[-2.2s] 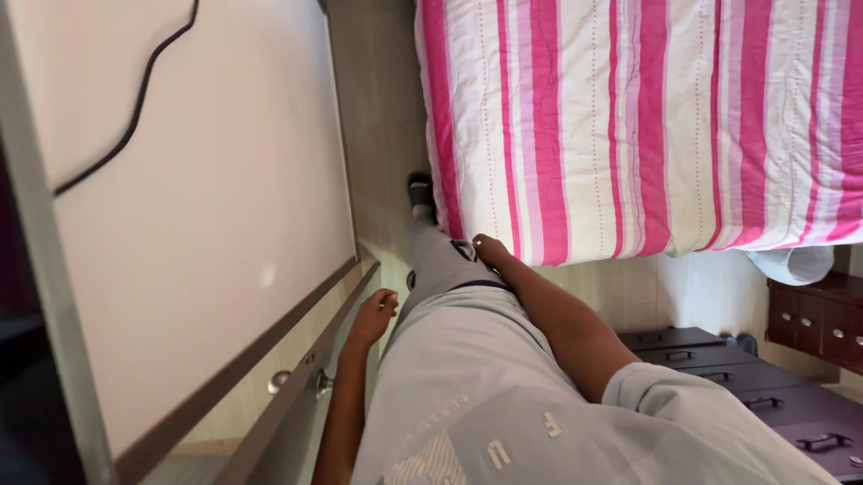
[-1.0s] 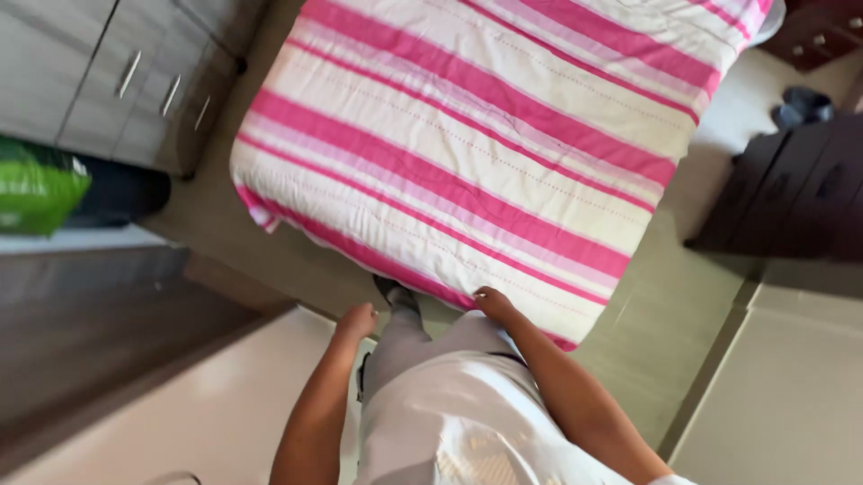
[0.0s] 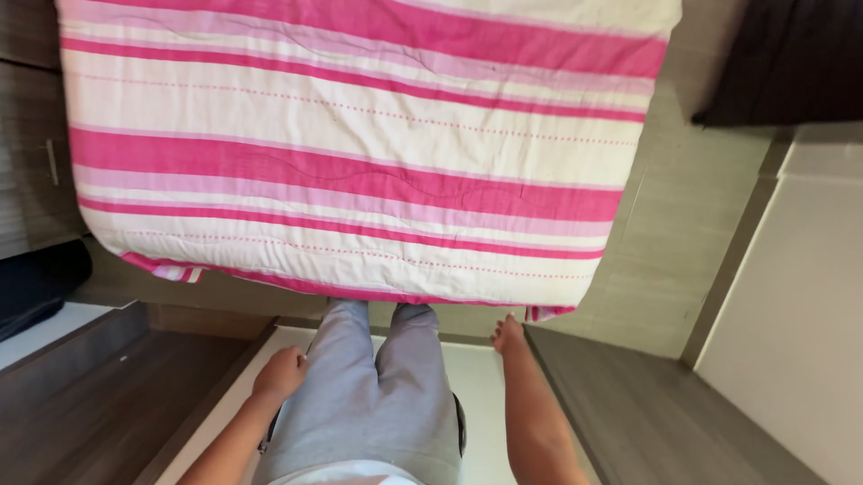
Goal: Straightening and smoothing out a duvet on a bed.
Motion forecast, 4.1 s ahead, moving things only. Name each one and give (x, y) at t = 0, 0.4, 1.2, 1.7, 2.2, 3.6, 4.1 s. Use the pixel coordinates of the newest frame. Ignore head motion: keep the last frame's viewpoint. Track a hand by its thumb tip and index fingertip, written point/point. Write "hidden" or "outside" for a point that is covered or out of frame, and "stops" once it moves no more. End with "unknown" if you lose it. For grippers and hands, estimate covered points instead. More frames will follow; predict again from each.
left hand: (306, 357)/(300, 360) (327, 320)/(324, 322) (328, 257)/(290, 279) (292, 262)/(291, 269) (453, 282)/(455, 263) (452, 278)/(446, 266) (392, 280)/(390, 282)
right hand: (509, 310)/(503, 315) (517, 315)/(515, 314) (521, 293)/(505, 303) (555, 297)/(554, 307) (572, 275)/(576, 287) (540, 280)/(541, 299) (499, 287)/(500, 291)

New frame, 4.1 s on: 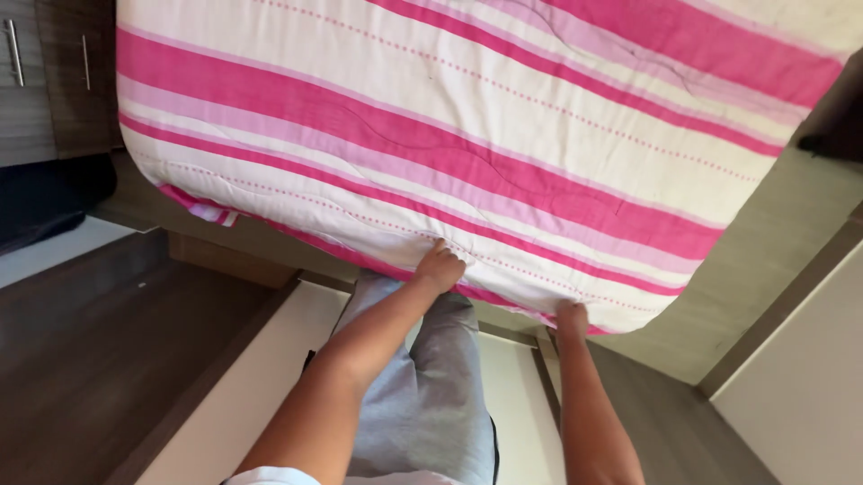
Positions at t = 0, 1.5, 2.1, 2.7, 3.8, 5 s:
left hand: (452, 265)/(448, 266) (325, 216)/(329, 212) (178, 152)/(171, 164) (158, 165)/(159, 167) (188, 238)/(185, 240) (291, 269)/(284, 274)
right hand: (561, 295)/(560, 298) (390, 232)/(395, 227) (295, 211)/(310, 186) (300, 213)/(305, 200) (380, 357)/(377, 360) (479, 357)/(480, 354)

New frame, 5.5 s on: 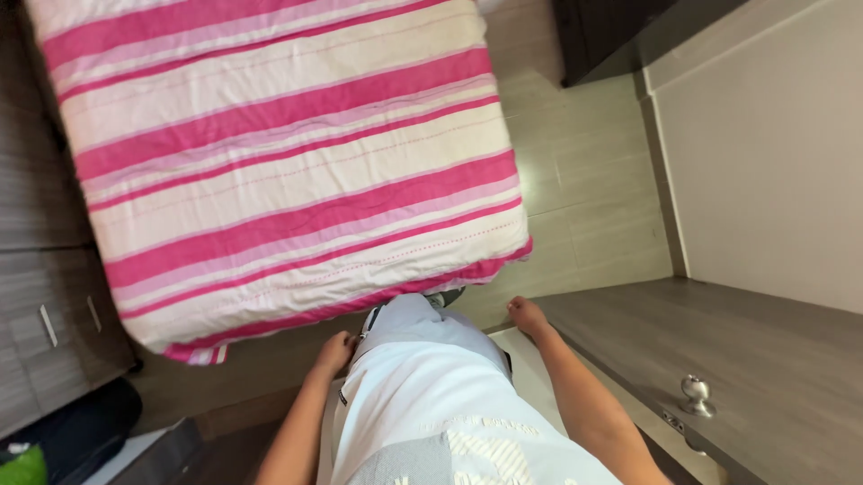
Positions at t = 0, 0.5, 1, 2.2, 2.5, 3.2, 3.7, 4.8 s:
left hand: (357, 334)/(352, 337) (373, 279)/(372, 282) (463, 258)/(463, 264) (491, 118)/(488, 127) outside outside outside outside
right hand: (509, 303)/(510, 303) (523, 253)/(525, 248) (623, 225)/(619, 223) outside outside outside outside outside

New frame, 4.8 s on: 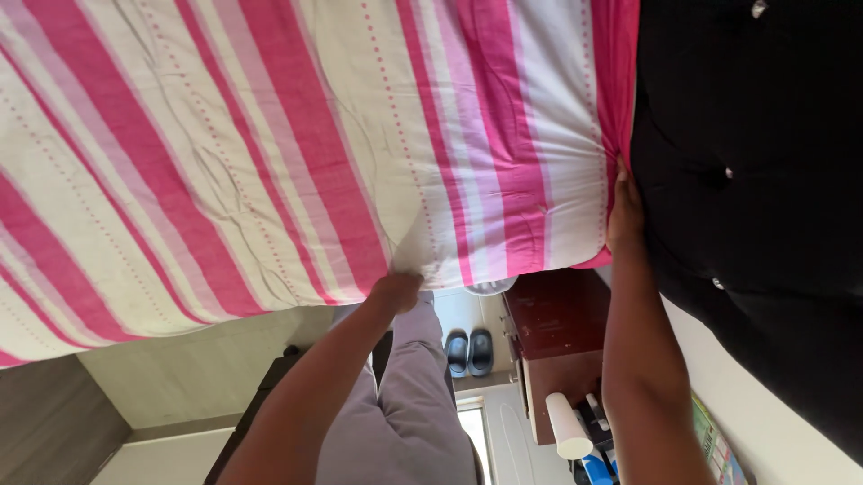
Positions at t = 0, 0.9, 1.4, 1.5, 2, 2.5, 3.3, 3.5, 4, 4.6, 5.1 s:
left hand: (413, 300)/(416, 286) (390, 283)/(385, 284) (433, 258)/(433, 250) (450, 240)/(452, 226) (448, 260)/(478, 237) (444, 272)/(470, 255) (380, 359)/(384, 346) (356, 369)/(356, 368) (228, 439)/(236, 430) (164, 443)/(184, 431) outside/(90, 482)
right hand: (621, 174)/(617, 156) (613, 238)/(624, 227) (596, 196)/(624, 177) (583, 162)/(612, 133) (588, 111)/(625, 79) (618, 65)/(629, 56) (585, 230)/(606, 234) (530, 298)/(525, 320) (321, 345)/(326, 340) (214, 358)/(236, 350) (74, 358)/(96, 349)

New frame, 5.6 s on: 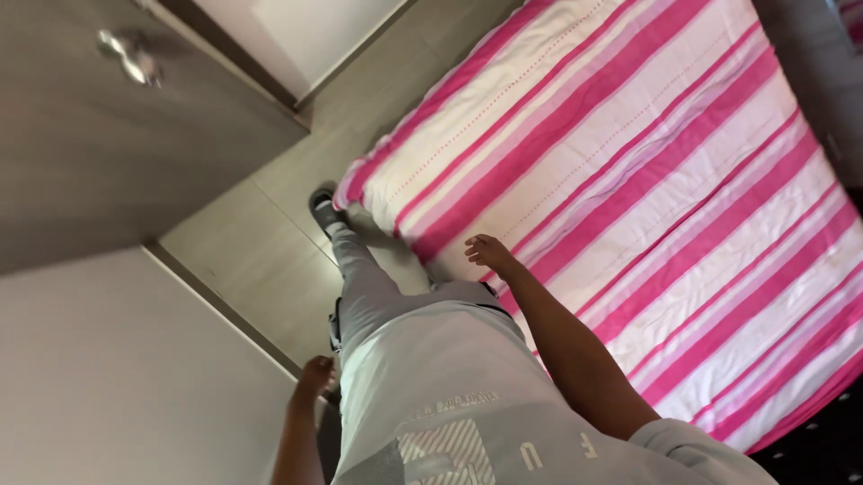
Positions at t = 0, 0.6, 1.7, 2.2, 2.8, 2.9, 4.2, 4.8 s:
left hand: (335, 354)/(336, 362) (222, 195)/(223, 196) (370, 21)/(362, 26) outside outside outside outside outside
right hand: (474, 239)/(467, 245) (387, 202)/(387, 203) (453, 117)/(448, 118) (514, 91)/(507, 93) (484, 56)/(476, 53) (491, 43)/(487, 42) outside outside

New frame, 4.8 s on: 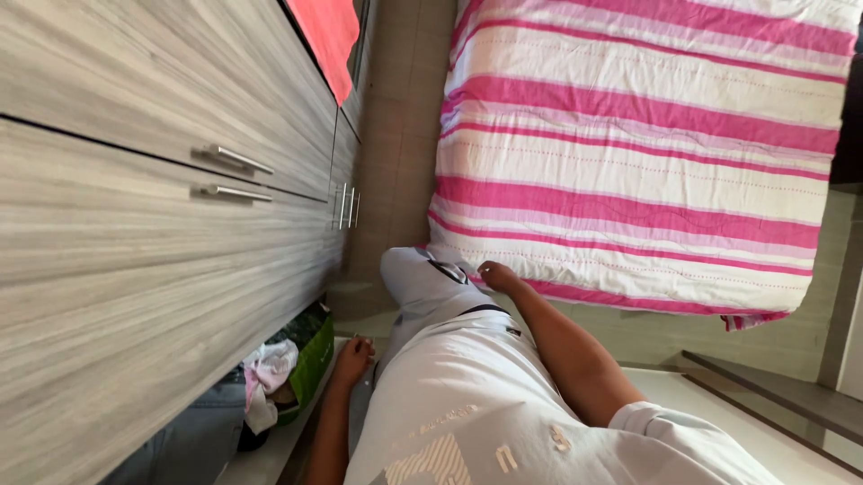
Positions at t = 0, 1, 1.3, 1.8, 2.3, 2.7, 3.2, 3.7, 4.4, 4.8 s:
pink and white striped duvet: (641, 135) (641, 135) (641, 135) (641, 135) (641, 135) (641, 135) (641, 135) (641, 135) outside outside
left hand: (369, 337)/(372, 340) (400, 135)/(397, 136) (427, 85)/(423, 88) outside outside outside outside outside outside outside
right hand: (481, 270)/(479, 268) (500, 176)/(495, 176) (511, 131)/(505, 134) (479, 83)/(478, 86) (502, 39)/(496, 45) outside outside outside outside outside

